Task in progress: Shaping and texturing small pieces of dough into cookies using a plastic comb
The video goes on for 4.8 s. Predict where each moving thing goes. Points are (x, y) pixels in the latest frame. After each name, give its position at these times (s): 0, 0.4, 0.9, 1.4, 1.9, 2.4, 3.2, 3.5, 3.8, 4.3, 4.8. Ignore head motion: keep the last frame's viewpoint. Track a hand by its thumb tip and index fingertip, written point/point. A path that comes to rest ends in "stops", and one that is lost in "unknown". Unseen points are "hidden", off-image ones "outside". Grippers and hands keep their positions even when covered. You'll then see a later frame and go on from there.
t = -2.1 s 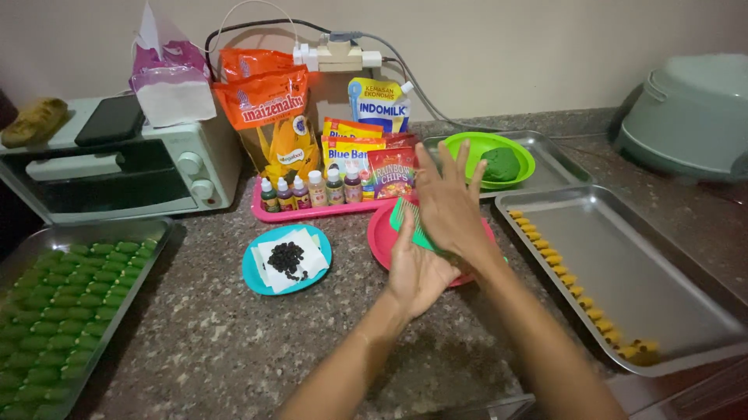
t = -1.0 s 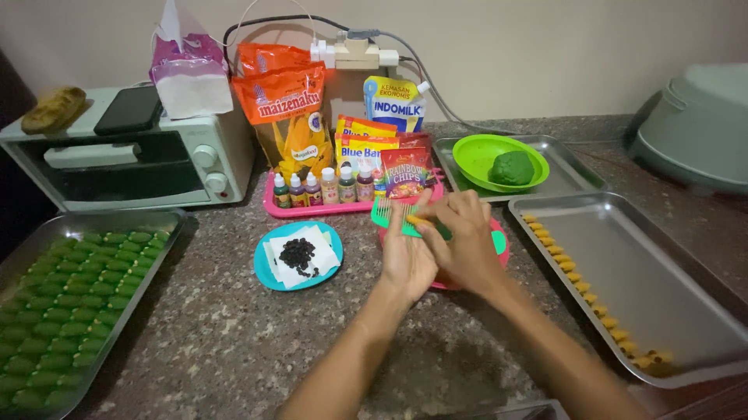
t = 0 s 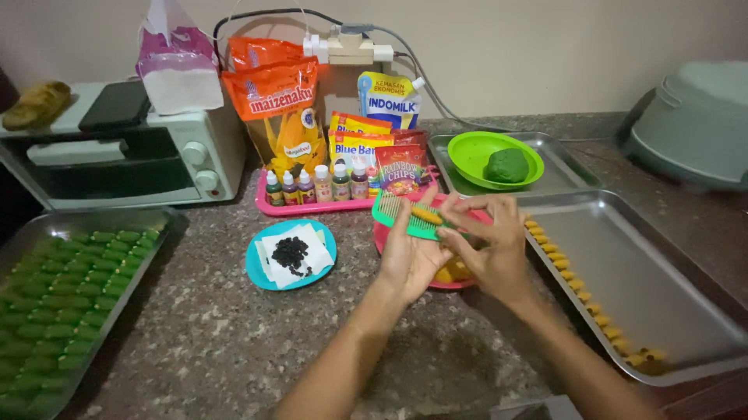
green plastic comb: (423, 225) (425, 231) (422, 229) (424, 236) (418, 232) (323, 218) (251, 220) (256, 221) (284, 229) (315, 242) (300, 239)
small yellow dough piece: (427, 216) (429, 218) (427, 218) (430, 221) (424, 220) (312, 205) (234, 213) (240, 213) (279, 217) (308, 228) (298, 225)
left hand: (405, 199)/(433, 190) (413, 203)/(441, 196) (409, 203)/(439, 195) (414, 207)/(444, 198) (412, 206)/(439, 199) (286, 190)/(321, 176) (208, 205)/(236, 182) (215, 205)/(242, 182) (253, 199)/(287, 187) (297, 209)/(329, 210) (294, 210)/(320, 210)
right hand: (442, 232)/(443, 214) (440, 231)/(440, 217) (437, 235)/(444, 211) (433, 230)/(436, 218) (427, 232)/(434, 220) (429, 204)/(415, 217) (299, 251)/(293, 246) (305, 248)/(298, 243) (299, 219)/(303, 205) (302, 218)/(311, 193) (299, 220)/(289, 207)

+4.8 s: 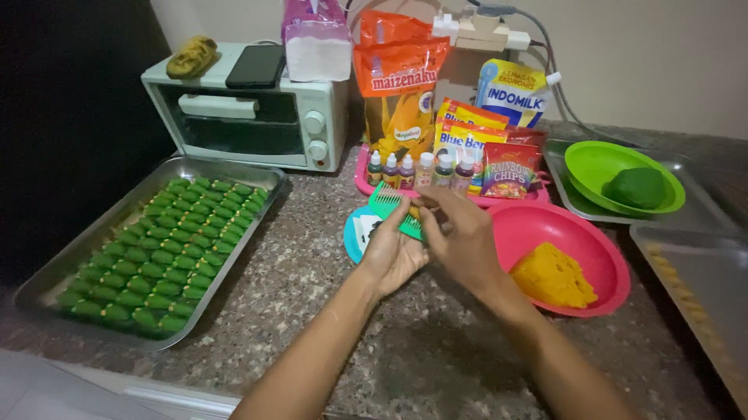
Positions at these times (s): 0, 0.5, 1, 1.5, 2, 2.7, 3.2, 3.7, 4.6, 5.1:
green plastic comb: (409, 226) (377, 200) (360, 194) (370, 197) (393, 213) (400, 221) (403, 218) (498, 270) (669, 392) (673, 391)
small yellow dough piece: (415, 212) (370, 189) (344, 185) (356, 187) (404, 206) (418, 214) (412, 209) (589, 242) outside outside
left hand: (410, 195)/(435, 201) (350, 175)/(382, 165) (324, 175)/(351, 161) (336, 174)/(365, 161) (393, 189)/(421, 192) (399, 193)/(424, 198) (386, 184)/(425, 183) (468, 227)/(522, 231) (642, 328)/(705, 376) (644, 328)/(707, 374)
right hand: (421, 208)/(416, 193) (423, 207)/(416, 198) (407, 234)/(403, 233) (409, 237)/(406, 230) (406, 219)/(408, 212) (405, 218)/(407, 202) (410, 219)/(411, 200) (600, 256)/(594, 238) outside outside

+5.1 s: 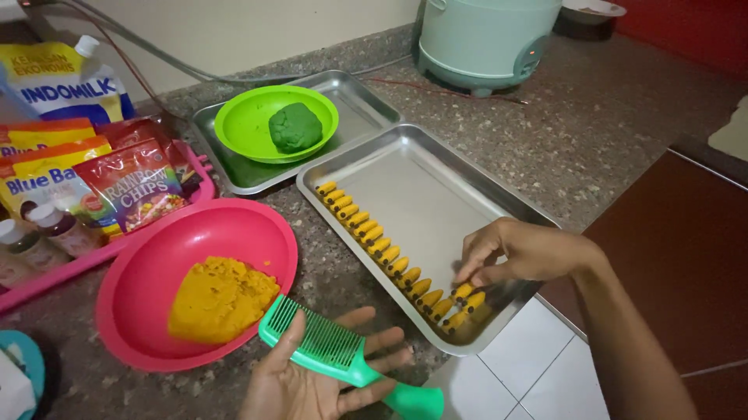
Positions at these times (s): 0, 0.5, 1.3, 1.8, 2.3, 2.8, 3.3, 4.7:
green plastic comb: (347, 360) (351, 366) (182, 321) (86, 293) (82, 294) (62, 296) (67, 297) (62, 300)
left hand: (301, 313)/(370, 314) (308, 312)/(378, 319) (87, 282)/(187, 261) outside/(56, 253) outside/(43, 262) outside/(17, 264) outside/(32, 264) outside/(66, 250)
right hand: (471, 289)/(454, 288) (459, 251)/(449, 252) (239, 259)/(231, 250) (229, 273)/(223, 267) (244, 261)/(243, 259) (219, 246)/(217, 248) (206, 257)/(213, 260) (65, 367)/(19, 344)

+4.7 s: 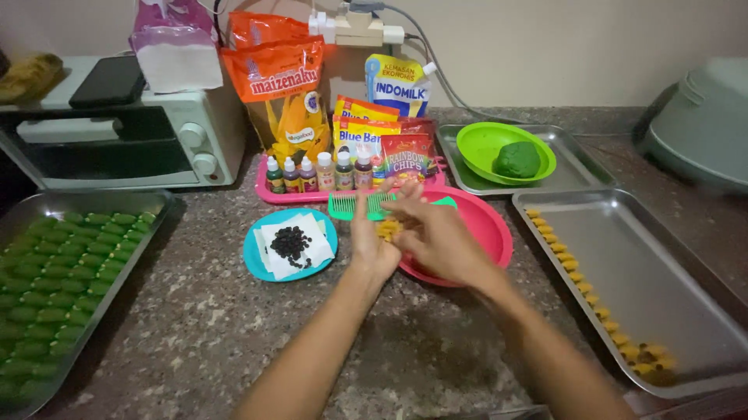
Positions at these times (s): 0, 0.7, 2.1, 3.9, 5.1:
green plastic comb: (379, 207) (381, 205) (386, 208) (365, 248) (341, 240)
left hand: (358, 189)/(394, 180) (358, 182)/(396, 173) (356, 192)/(386, 181) (273, 222)/(320, 202) (257, 202)/(296, 174)
right hand: (393, 240)/(381, 217) (396, 221)/(387, 212) (466, 224)/(465, 225) (280, 227)/(270, 186) (302, 190)/(298, 144)

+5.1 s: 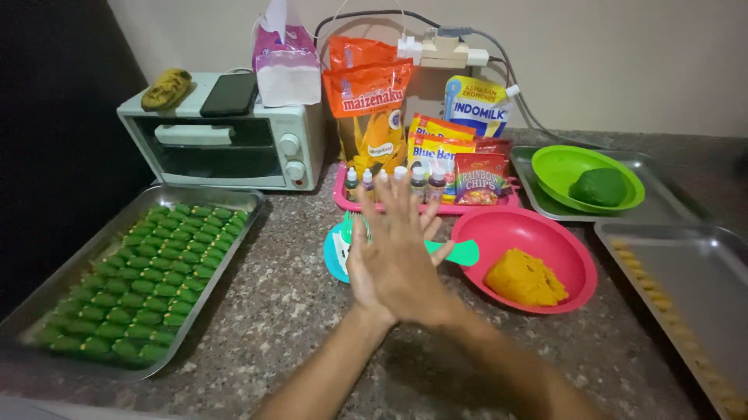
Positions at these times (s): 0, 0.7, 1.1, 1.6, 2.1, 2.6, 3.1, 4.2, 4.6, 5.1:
green plastic comb: (435, 249) (447, 260) (385, 233) (380, 230) (380, 231) (377, 231) (374, 232) (402, 251) (446, 279) (399, 247)
small yellow dough piece: hidden hidden (384, 269) (371, 263) (376, 259) (379, 256) (375, 257) (422, 259) (440, 260) (400, 232)
left hand: (361, 207)/(399, 184) (370, 220)/(416, 201) (331, 215)/(384, 193) (321, 212)/(373, 194) (335, 213)/(381, 195) (329, 216)/(377, 196) (336, 216)/(385, 197) (407, 231)/(463, 226) (433, 242)/(482, 248) (377, 217)/(401, 225)
right hand: (404, 199)/(398, 158) (410, 207)/(395, 176) (421, 229)/(426, 249) (382, 265)/(381, 256) (385, 262)/(379, 253) (395, 242)/(388, 228) (379, 262)/(378, 245) (416, 210)/(416, 183) (448, 192)/(437, 178) (401, 244)/(399, 224)

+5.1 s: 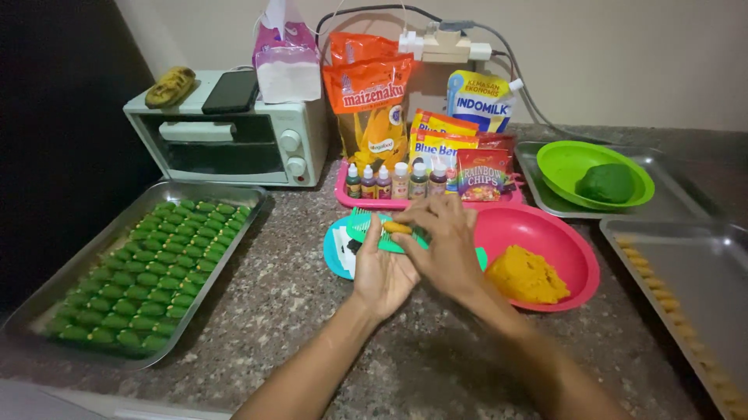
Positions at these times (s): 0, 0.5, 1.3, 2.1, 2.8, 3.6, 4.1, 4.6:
green plastic comb: (395, 243) (379, 232) (436, 273) (421, 251) (407, 243) (332, 213) (339, 215) (385, 232)
small yellow dough piece: (396, 228) (387, 234) (432, 254) (411, 232) (397, 222) (311, 203) (319, 204) (373, 212)
left hand: (374, 213)/(398, 220) (361, 206)/(410, 197) (426, 236)/(474, 240) (393, 216)/(434, 222) (379, 209)/(415, 214) (290, 204)/(322, 186) (299, 203)/(329, 185) (353, 202)/(389, 198)
right hand: (397, 240)/(394, 220) (386, 242)/(385, 230) (433, 197)/(434, 197) (415, 210)/(409, 196) (408, 222)/(403, 214) (394, 239)/(386, 236) (384, 246)/(382, 247) (395, 214)/(393, 207)

